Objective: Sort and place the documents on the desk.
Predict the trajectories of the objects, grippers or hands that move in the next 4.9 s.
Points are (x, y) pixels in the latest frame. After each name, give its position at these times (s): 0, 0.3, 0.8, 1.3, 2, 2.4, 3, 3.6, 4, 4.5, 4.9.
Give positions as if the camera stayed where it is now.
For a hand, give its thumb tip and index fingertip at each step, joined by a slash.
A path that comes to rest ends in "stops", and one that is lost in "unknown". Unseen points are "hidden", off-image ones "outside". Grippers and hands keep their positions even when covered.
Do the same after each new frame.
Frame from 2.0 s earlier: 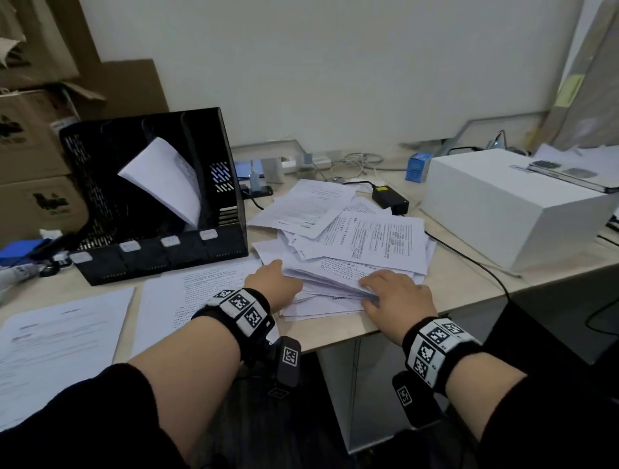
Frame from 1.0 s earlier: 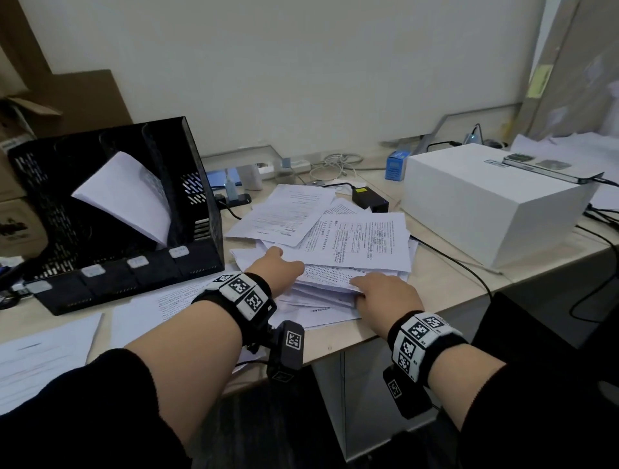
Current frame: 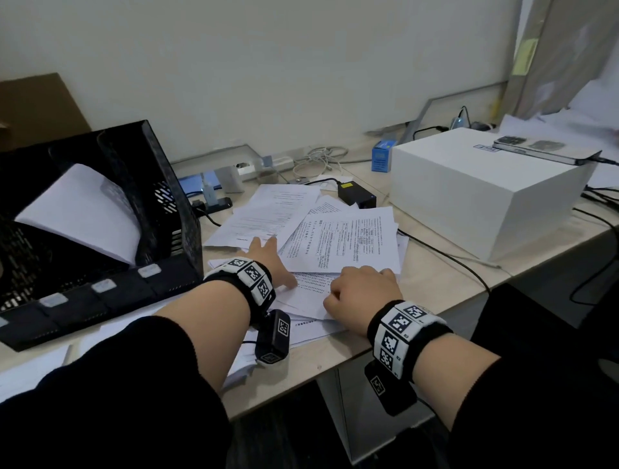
single printed sheet: (266, 217) (266, 217) (314, 224) (293, 264) (289, 273) (299, 277) (314, 306) (310, 333) (311, 339) (319, 328) (307, 316)
thin bundle of printed pages: (340, 240) (339, 234) (349, 203) (378, 246) (376, 291) (351, 308) (323, 308) (310, 324) (310, 329) (316, 320) (301, 308)
left hand: (295, 286)/(269, 239) (290, 261)/(274, 236) (269, 250)/(275, 257) (311, 313)/(316, 308) (249, 330)/(270, 319) (254, 328)/(274, 325) (266, 353)/(275, 312) (253, 346)/(242, 358) (239, 338)/(237, 326) (228, 349)/(232, 363) (199, 324)/(187, 315)
right hand: (333, 293)/(346, 309) (335, 288)/(350, 302) (328, 286)/(333, 298) (350, 276)/(345, 283) (397, 343)/(397, 339) (374, 325)/(373, 347) (342, 357)/(336, 335) (347, 359)/(341, 360) (352, 369)/(345, 365) (359, 359)/(352, 354) (350, 365)/(343, 354)

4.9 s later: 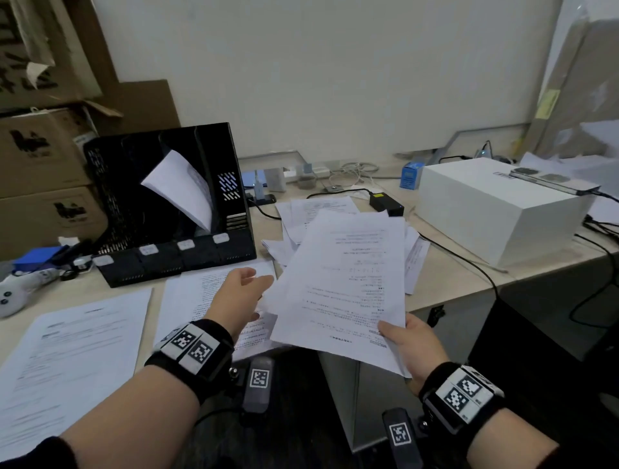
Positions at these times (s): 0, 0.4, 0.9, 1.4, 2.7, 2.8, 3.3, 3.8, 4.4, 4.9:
single printed sheet: (344, 288) (310, 277) (231, 293) (222, 292) (73, 397) (79, 384) (64, 386) (2, 388) (21, 361) (4, 371)
thin bundle of printed pages: (337, 285) (305, 270) (248, 293) (293, 273) (235, 278) (232, 280) (225, 283) (215, 289) (209, 298) (204, 276)
small pile of printed sheets: (73, 360) (73, 360) (73, 360) (73, 360) (73, 360) (73, 360) (73, 360) (73, 360) (24, 371) (7, 380)
left hand: (271, 275)/(257, 270) (236, 308)/(249, 299) (195, 309)/(198, 305) (179, 309)/(192, 317) (90, 316)/(106, 321) (93, 324)/(108, 328) (131, 345)/(110, 330) (117, 391)/(116, 355) (23, 390)/(32, 397) (115, 321)/(125, 317)
right hand: (378, 325)/(373, 317) (356, 309)/(349, 301) (303, 313)/(294, 314) (319, 294)/(307, 300) (281, 292)/(270, 296) (279, 292)/(267, 297) (271, 294)/(260, 297) (261, 298)/(251, 303) (257, 304)/(249, 310) (257, 294)/(245, 297)

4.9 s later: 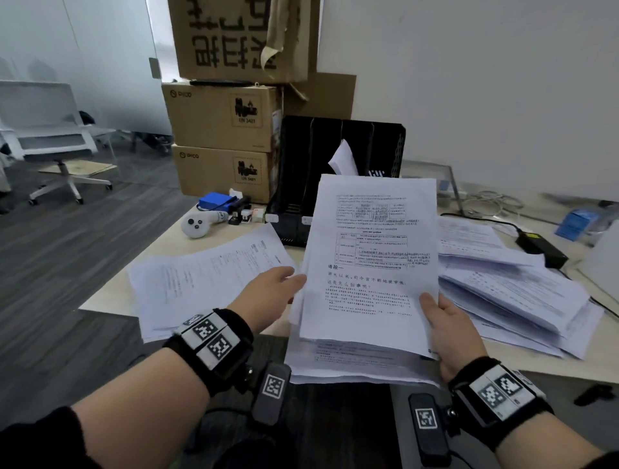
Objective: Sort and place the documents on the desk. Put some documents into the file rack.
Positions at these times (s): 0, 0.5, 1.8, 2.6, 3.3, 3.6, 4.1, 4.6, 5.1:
thin bundle of printed pages: (372, 261) (393, 266) (374, 285) (357, 232) (258, 152) (271, 130) (298, 145) (301, 146) (289, 171)
left hand: (302, 273)/(299, 272) (305, 299)/(317, 303) (327, 314)/(338, 302) (412, 269)/(377, 260) (282, 171)/(279, 199) (289, 160)/(285, 182) (303, 175)/(301, 188) (305, 172)/(303, 189) (309, 206)/(290, 199)
right hand: (419, 295)/(407, 294) (479, 303)/(466, 303) (416, 312)/(403, 304) (384, 286)/(382, 253) (365, 323)/(364, 295) (357, 320)/(359, 290) stops

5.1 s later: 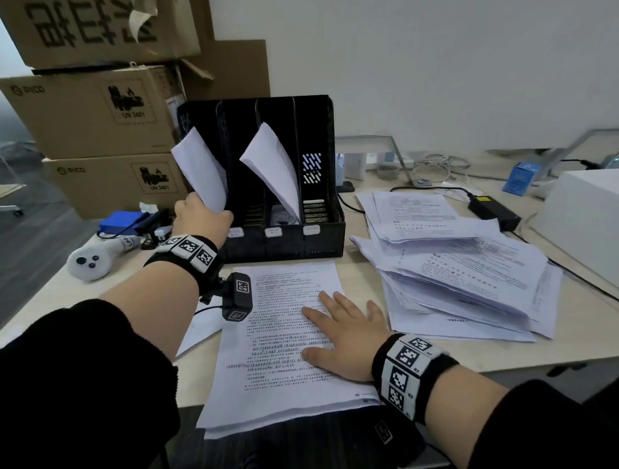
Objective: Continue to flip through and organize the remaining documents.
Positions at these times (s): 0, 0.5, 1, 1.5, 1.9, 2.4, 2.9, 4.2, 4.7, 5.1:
thin bundle of printed pages: (201, 172) (187, 174) stops
thick stack of printed pages: (430, 219) (430, 219) (430, 219) (431, 224) (445, 233) (479, 268) (513, 295) (504, 329) (411, 228) (310, 236)
left hand: (228, 216)/(204, 210) (307, 259)/(296, 238) (412, 256)/(407, 260) (417, 260)/(397, 261) (415, 276)/(418, 267) (442, 319)/(448, 314) (458, 299)/(463, 310) (447, 330)/(445, 302) (332, 306)/(341, 275) (253, 310)/(261, 278)
right hand: (303, 351)/(304, 305) (338, 315)/(332, 285) (448, 311)/(448, 288) (450, 325)/(451, 292) (492, 304)/(483, 289) (578, 332)/(584, 323) outside/(618, 350) (566, 357)/(559, 334) (462, 284)/(456, 275) (363, 282)/(354, 271)

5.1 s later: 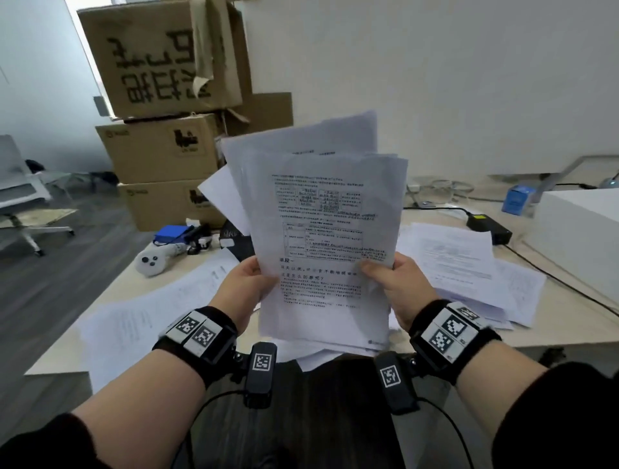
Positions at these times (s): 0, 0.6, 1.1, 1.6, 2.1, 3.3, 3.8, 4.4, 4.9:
thick stack of printed pages: (322, 237) (317, 302) (323, 290) (327, 290) (332, 299) (331, 294) (348, 284) (351, 282) (355, 283)
left hand: (278, 287)/(285, 265) (271, 317)/(281, 316) (264, 300)/(277, 305) (256, 306)/(267, 310) (271, 310)/(276, 307) (267, 309)/(275, 312) (254, 311)/(269, 314) (257, 309)/(276, 315) (256, 304)/(274, 313)
right hand: (359, 266)/(352, 257) (352, 310)/(347, 299) (378, 301)/(368, 313) (431, 288)/(416, 293) (382, 309)/(373, 305) (387, 311)/(379, 303) (407, 305)/(400, 305) (404, 304)/(395, 301) (415, 305)/(406, 297)

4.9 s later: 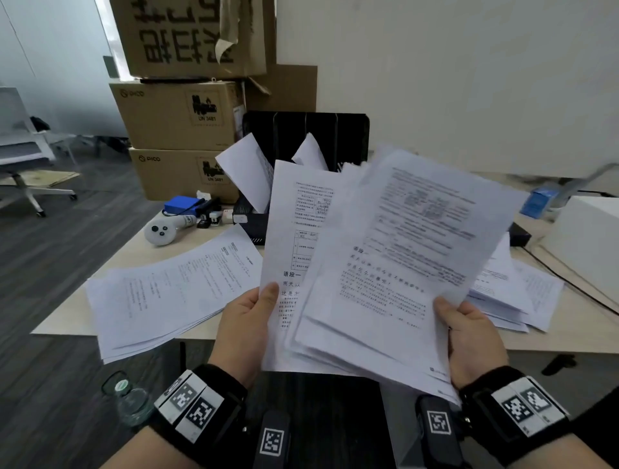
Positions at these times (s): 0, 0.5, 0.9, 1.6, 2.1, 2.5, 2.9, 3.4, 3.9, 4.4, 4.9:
thick stack of printed pages: (377, 271) (395, 268) (374, 277) (357, 280) (338, 317) (333, 321) (335, 274) (357, 231) (349, 223) (348, 234) (350, 254)
left hand: (274, 283)/(292, 294) (287, 287)/(295, 258) (295, 280)/(310, 283) (285, 277)/(296, 256) (292, 324)/(293, 302) (290, 328)/(296, 315) (291, 268)/(307, 247) (301, 198)/(305, 198) (298, 174)/(305, 172) (306, 240)/(297, 210) (288, 239)/(293, 231)
right hand: (436, 300)/(426, 290) (444, 295)/(433, 286) (422, 301)/(413, 292) (405, 303)/(394, 283) (384, 314)/(376, 302) (377, 316)/(366, 306) (400, 263)/(415, 239) (411, 235)/(428, 204) (395, 238)/(395, 229) (385, 250)/(386, 247) (393, 260)/(392, 255)

